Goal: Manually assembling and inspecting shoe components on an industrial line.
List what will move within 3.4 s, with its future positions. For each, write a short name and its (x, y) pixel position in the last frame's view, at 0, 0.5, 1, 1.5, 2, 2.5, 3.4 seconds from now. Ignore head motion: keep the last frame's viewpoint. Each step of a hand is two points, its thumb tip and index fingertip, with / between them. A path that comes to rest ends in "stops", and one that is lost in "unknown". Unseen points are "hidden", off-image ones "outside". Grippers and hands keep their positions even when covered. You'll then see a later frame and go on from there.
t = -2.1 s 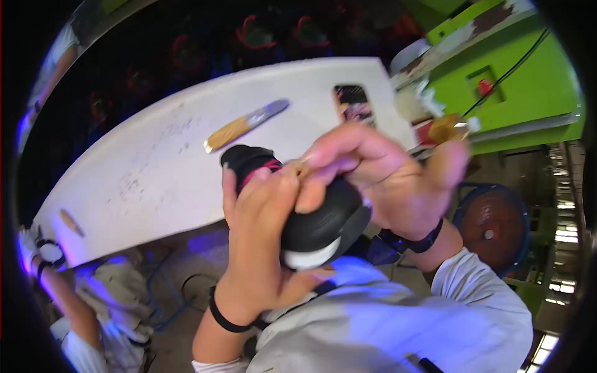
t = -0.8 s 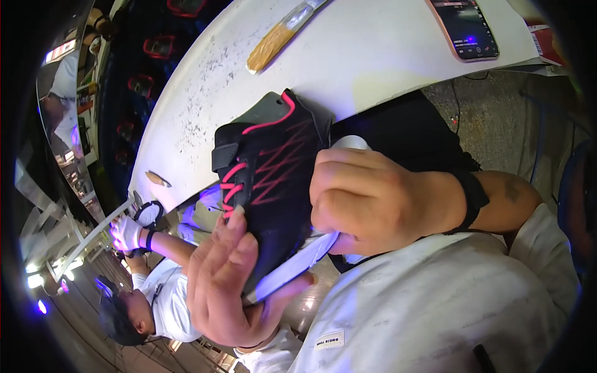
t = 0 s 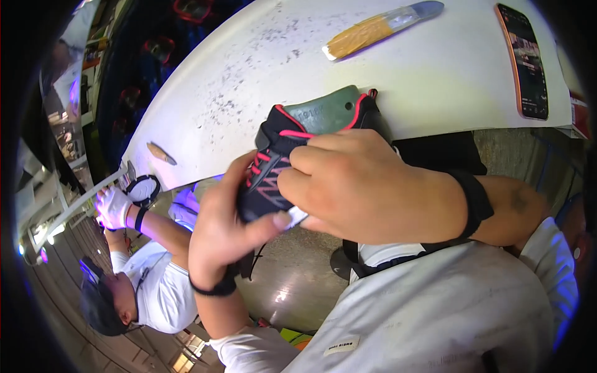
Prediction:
black shoe upper with pink laces: (298, 149) (371, 100) (228, 167) (273, 131) (294, 119) (446, 110) (288, 150)
white and black shoe sole: (298, 216) (560, 136) (218, 123) (356, 58) (322, 11) (530, 87) (350, 157)
left hand: (287, 223)/(251, 158) (411, 190)/(197, 14) (277, 172)/(224, 108) (267, 167)/(228, 113) (360, 136)/(253, 69) (484, 175)/(335, 16) (228, 262)/(192, 146)

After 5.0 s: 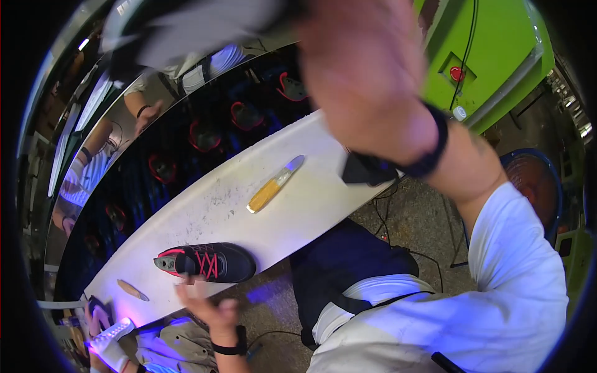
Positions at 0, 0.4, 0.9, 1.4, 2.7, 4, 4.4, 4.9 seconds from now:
black shoe upper with pink laces: (207, 263) (191, 249) (289, 233) (311, 260) (322, 241) (309, 278) (292, 281) (282, 275)
white and black shoe sole: (201, 33) (337, 233) (324, 270) (349, 290) (343, 274) (341, 300) (318, 301) (307, 307)
left hand: (226, 291)/(196, 273) (200, 264)/(188, 242) (289, 293)/(252, 274) (350, 305)/(311, 309) (372, 274)/(322, 276) (364, 340)/(302, 316) (338, 322)/(281, 317) (314, 323)/(276, 306)
right hand: outside (347, 236)/(344, 222) (325, 267)/(326, 256) (362, 300)/(367, 264) (392, 237)/(352, 246) (346, 318)/(355, 298) (322, 293)/(322, 267) (311, 300)/(310, 281)

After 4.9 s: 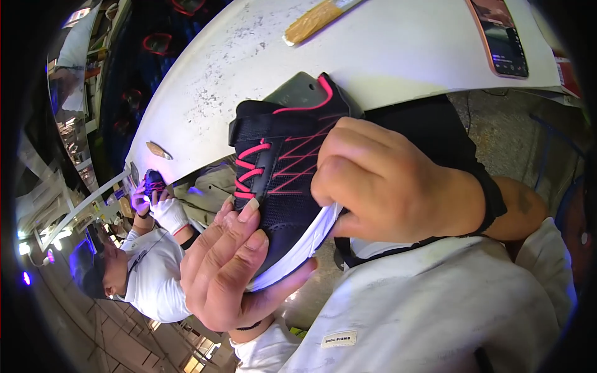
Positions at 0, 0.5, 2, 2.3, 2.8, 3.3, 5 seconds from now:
black shoe upper with pink laces: (285, 177) (248, 156) (179, 184) (235, 157) (205, 162) (191, 98) hidden
white and black shoe sole: (312, 238) (262, 200) (164, 159) (237, 98) (187, 121) (202, 47) hidden
left hand: (317, 259)/(258, 232) (241, 235)/(209, 163) (224, 188)/(170, 135) (247, 190)/(201, 146) (283, 167)/(193, 121) (116, 81)/(138, 40) (166, 61)/(161, 60)
right hand: (330, 218)/(333, 197) (297, 191)/(284, 162) (191, 198)/(141, 146) (244, 133)/(178, 32) (232, 196)/(115, 87) (113, 30)/(122, 0) unknown

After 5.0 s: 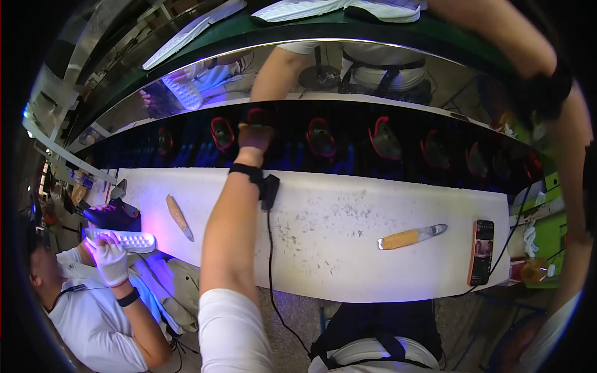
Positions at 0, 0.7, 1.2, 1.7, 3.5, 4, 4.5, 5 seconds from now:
black shoe upper with pink laces: (258, 123) (333, 262) (369, 259) (460, 313) (466, 315) (467, 325) (416, 341) (403, 328)
white and black shoe sole: hidden (510, 86) (461, 333) (453, 352) (463, 344) (461, 353) outside (399, 357)
left hand: (263, 131)/(259, 124) (340, 292)/(331, 266) (359, 282)/(360, 240) outside/(406, 344) (461, 348)/(466, 307) (452, 363)/(470, 316) outside/(390, 370) (395, 371)/(389, 358)
right hand: outside (569, 162)/(557, 143) (458, 345)/(463, 328) (456, 361)/(454, 340) (507, 330)/(474, 321) (545, 315)/(495, 325) outside/(425, 363) (396, 352)/(422, 332)

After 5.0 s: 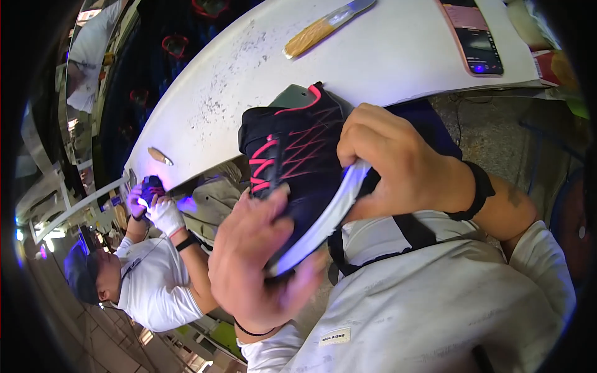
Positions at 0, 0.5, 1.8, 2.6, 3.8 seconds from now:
black shoe upper with pink laces: (294, 168) (282, 161) (195, 115) (219, 133) (194, 114)
white and black shoe sole: (326, 219) (306, 215) (210, 59) (245, 58) (245, 138)
left hand: (331, 246)/(279, 224) (303, 232)/(263, 206) (265, 147)/(204, 93) (207, 167)/(194, 125) (144, 189)/(166, 111)
right hand: (341, 209)/(360, 166) (324, 203)/(329, 172) (161, 142)/(153, 23) (244, 56)/(218, 15) (270, 173)/(214, 50)

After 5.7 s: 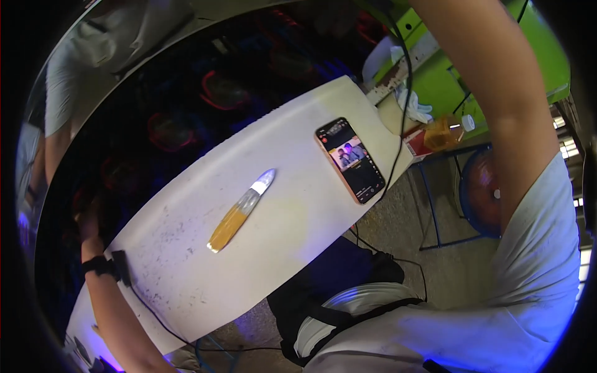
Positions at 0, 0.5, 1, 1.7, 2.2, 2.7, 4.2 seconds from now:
black shoe upper with pink laces: (89, 207) (76, 271) (161, 305) (281, 359) (308, 359) (319, 349) (346, 287)
white and black shoe sole: hidden hidden hidden outside outside (370, 369) (379, 322)
left hand: (92, 198)/(88, 194) (67, 293)/(69, 277) (181, 344)/(148, 326) outside/(207, 361) outside (371, 370)/outside (398, 311)/(321, 260)

